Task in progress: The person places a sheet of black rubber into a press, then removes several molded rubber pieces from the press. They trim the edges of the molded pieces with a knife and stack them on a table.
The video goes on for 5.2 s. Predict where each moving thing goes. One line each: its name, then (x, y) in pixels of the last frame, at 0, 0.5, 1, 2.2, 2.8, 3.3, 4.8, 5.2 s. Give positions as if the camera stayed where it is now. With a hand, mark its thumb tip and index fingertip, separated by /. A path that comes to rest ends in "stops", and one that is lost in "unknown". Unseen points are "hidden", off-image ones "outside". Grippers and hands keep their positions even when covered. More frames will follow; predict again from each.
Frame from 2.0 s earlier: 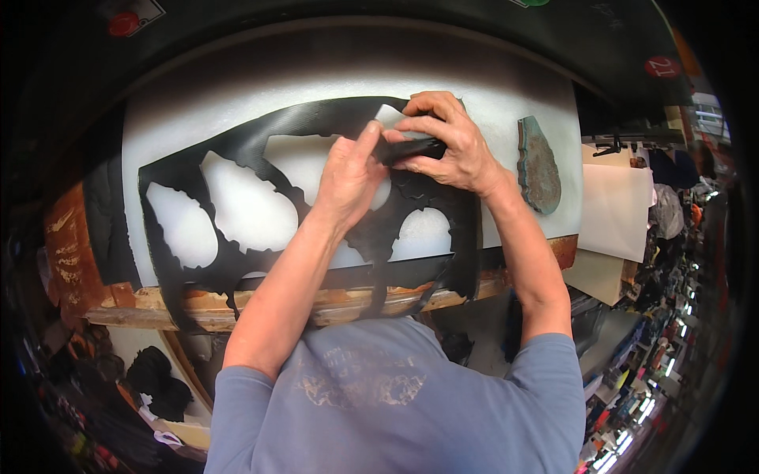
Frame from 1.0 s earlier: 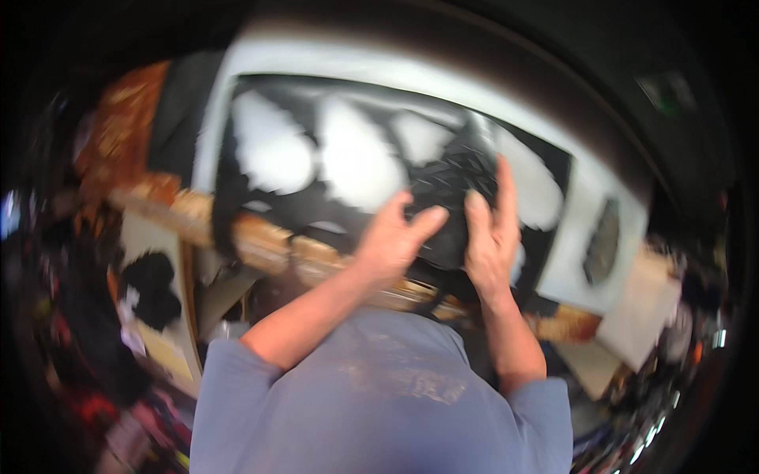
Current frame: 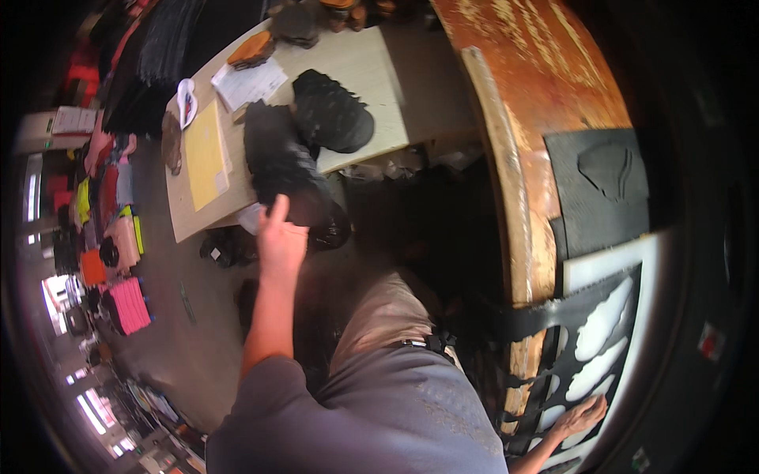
stack of black cut rubber pieces: (285, 172) (269, 157) (283, 158) hidden hidden hidden hidden hidden
black rubber sheet with cut-out holes: (575, 355) (575, 355) (549, 360) (480, 420) (315, 448) (232, 451) (305, 404) (305, 404)
left hand: (281, 199)/(278, 183) (248, 179)/(245, 182) (370, 243)/(367, 248) (552, 430)/(549, 426) outside outside outside outside
right hand: (596, 399)/(603, 395) (597, 403)/(607, 401) (592, 392)/(607, 398) outside outside unknown

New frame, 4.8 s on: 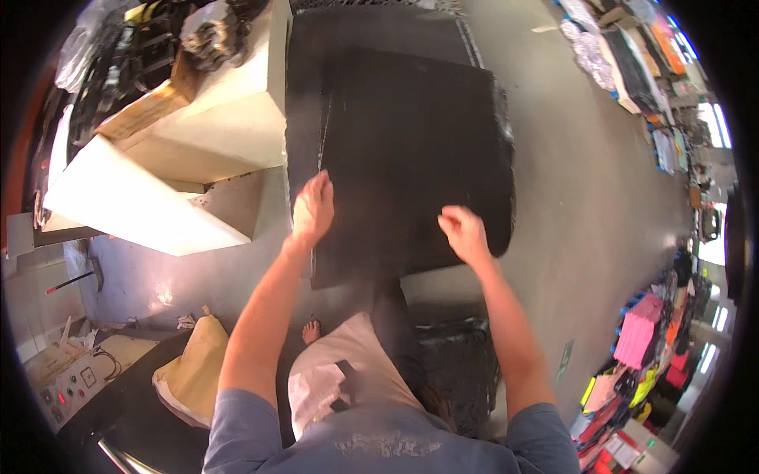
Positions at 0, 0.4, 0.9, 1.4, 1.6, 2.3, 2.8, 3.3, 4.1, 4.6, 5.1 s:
large glossy black rubber sheet: (409, 166) (409, 166) (409, 177) (411, 185) (420, 197) (418, 281) (426, 242) (383, 310) (361, 300) (365, 271) (353, 326)
left hand: (326, 184)/(323, 173) (325, 103)/(328, 87) (327, 87)/(331, 74) (327, 87)/(333, 73) (326, 90)/(332, 74) (324, 85)/(330, 70) (460, 123)/(472, 102) (444, 114)/(448, 95) (446, 178)/(455, 157) (438, 176)/(451, 155) (438, 173)/(451, 152)
right hand: (441, 221)/(445, 215) (399, 82)/(409, 59) (401, 72)/(406, 60) (390, 83)/(407, 85) (404, 130)/(412, 126) (450, 269)/(457, 265) (404, 240)/(415, 242) (459, 379)/(460, 388) (458, 328)/(463, 321) (486, 262)/(493, 265) (455, 366)/(450, 370)

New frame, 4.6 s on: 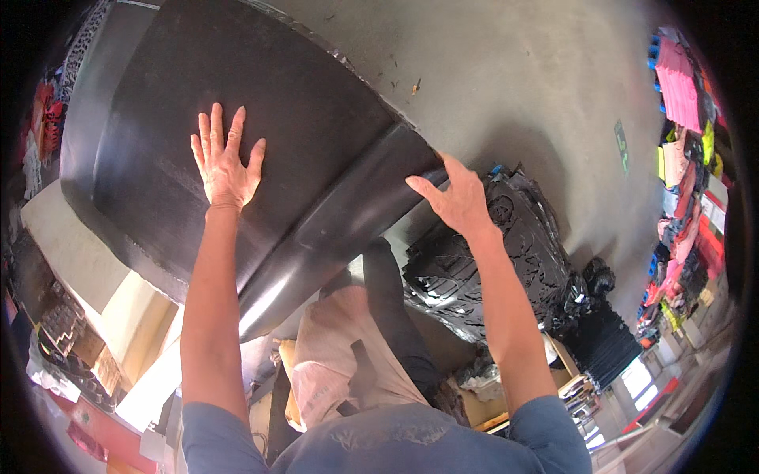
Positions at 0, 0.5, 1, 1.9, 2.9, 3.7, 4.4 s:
large glossy black rubber sheet: (338, 225) (378, 280) (418, 350) (436, 400) outside outside outside
left hand: (257, 139)/(241, 106) (252, 138)/(235, 105) (250, 126)/(231, 97) (336, 312)/(331, 282) (350, 469)/(347, 460) outside outside
right hand: (410, 181)/(435, 158) (456, 327)/(459, 324) (545, 418)/(545, 413) (558, 471)/(577, 449) outside outside outside

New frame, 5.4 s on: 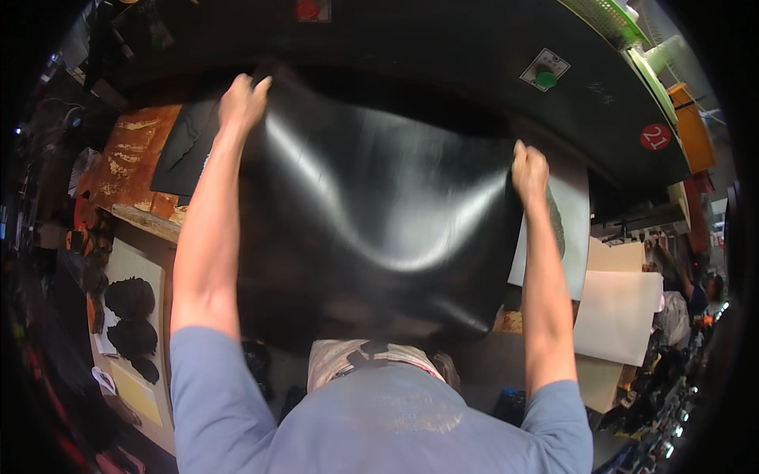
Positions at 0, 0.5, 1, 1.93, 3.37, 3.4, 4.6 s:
large glossy black rubber sheet: (379, 219) (363, 197) (358, 185) (355, 180) (353, 175) (353, 174) (349, 160)
sole-shaped metal cutting die: (555, 225) (555, 225) (555, 225) (555, 225) (555, 225) (555, 225) (539, 195)
left hand: (265, 88)/(245, 91) (238, 205)/(221, 217) (253, 123)/(247, 121) (247, 103)/(236, 106) (254, 90)/(242, 92) (255, 88)/(244, 91) (240, 129)/(241, 109)
right hand: (516, 152)/(520, 171) (494, 275)/(497, 282) (506, 205)/(516, 213) (487, 174)/(502, 178) (488, 154)/(493, 160) (489, 151)/(495, 157) (535, 217)/(553, 196)

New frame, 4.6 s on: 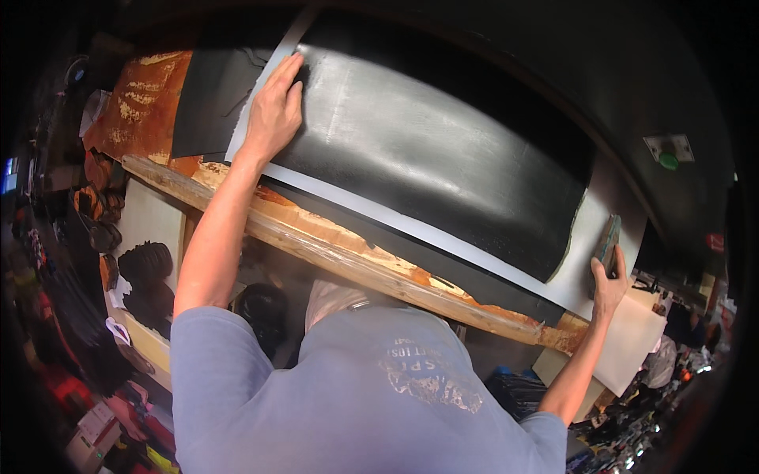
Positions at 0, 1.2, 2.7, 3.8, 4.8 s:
sole-shaped metal cutting die: (607, 243) (337, 106) hidden (342, 133) (344, 157)
wooden sliding press table with white board: (350, 255) (350, 255) (367, 189) (272, 259) (347, 282)
left hand: (296, 84)/(300, 57) (273, 123)/(278, 87) (284, 175)/(272, 182) (249, 165)/(254, 136) (283, 234)/(283, 231)
right hand: (596, 260)/(616, 244) (296, 140)/(325, 93) (467, 234)/(469, 241) (294, 172)/(333, 126) (403, 211)/(426, 192)

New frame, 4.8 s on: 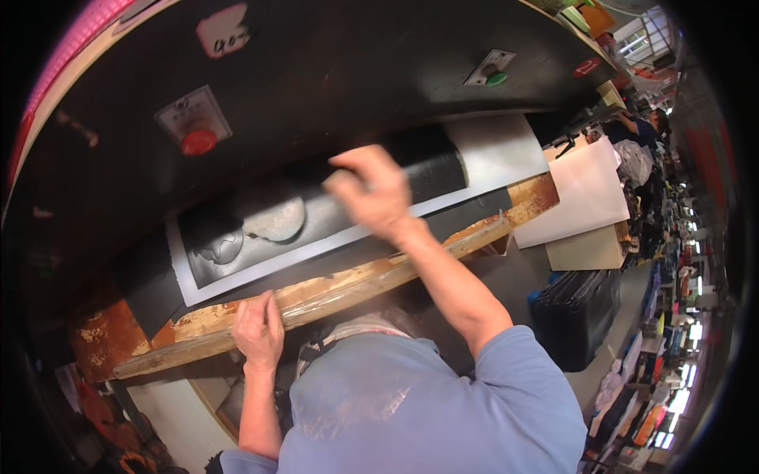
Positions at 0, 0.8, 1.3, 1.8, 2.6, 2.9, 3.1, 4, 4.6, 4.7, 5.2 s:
sole-shaped metal cutting die: (274, 216) (274, 216) (274, 216) (296, 254) (346, 240) (343, 248) hidden hidden (369, 288) (395, 272) (404, 271)
wooden sliding press table with white board: (350, 288) (348, 265) (347, 298) (361, 352) (378, 340) (390, 325) (389, 321) (393, 326) (391, 384) (391, 384) (397, 381)
left hand: (271, 299)/(269, 293) (308, 271)/(303, 276) (317, 303)/(315, 304) (265, 295)/(257, 273) (331, 342)/(330, 335) (311, 333)/(310, 330) (320, 326)/(318, 324) (365, 335)/(363, 335) (323, 332)/(316, 314) (324, 331)/(318, 313) (361, 381)/(364, 374)
right hand: (341, 184)/(345, 160) (404, 212)/(413, 220) (409, 228)/(413, 239) (313, 297)/(305, 244) (361, 276)/(357, 227) (501, 151)/(502, 157) (480, 197)/(481, 205) (442, 267)/(446, 272) (388, 330)/(380, 273) (411, 316)/(404, 262) (415, 307)/(415, 268)

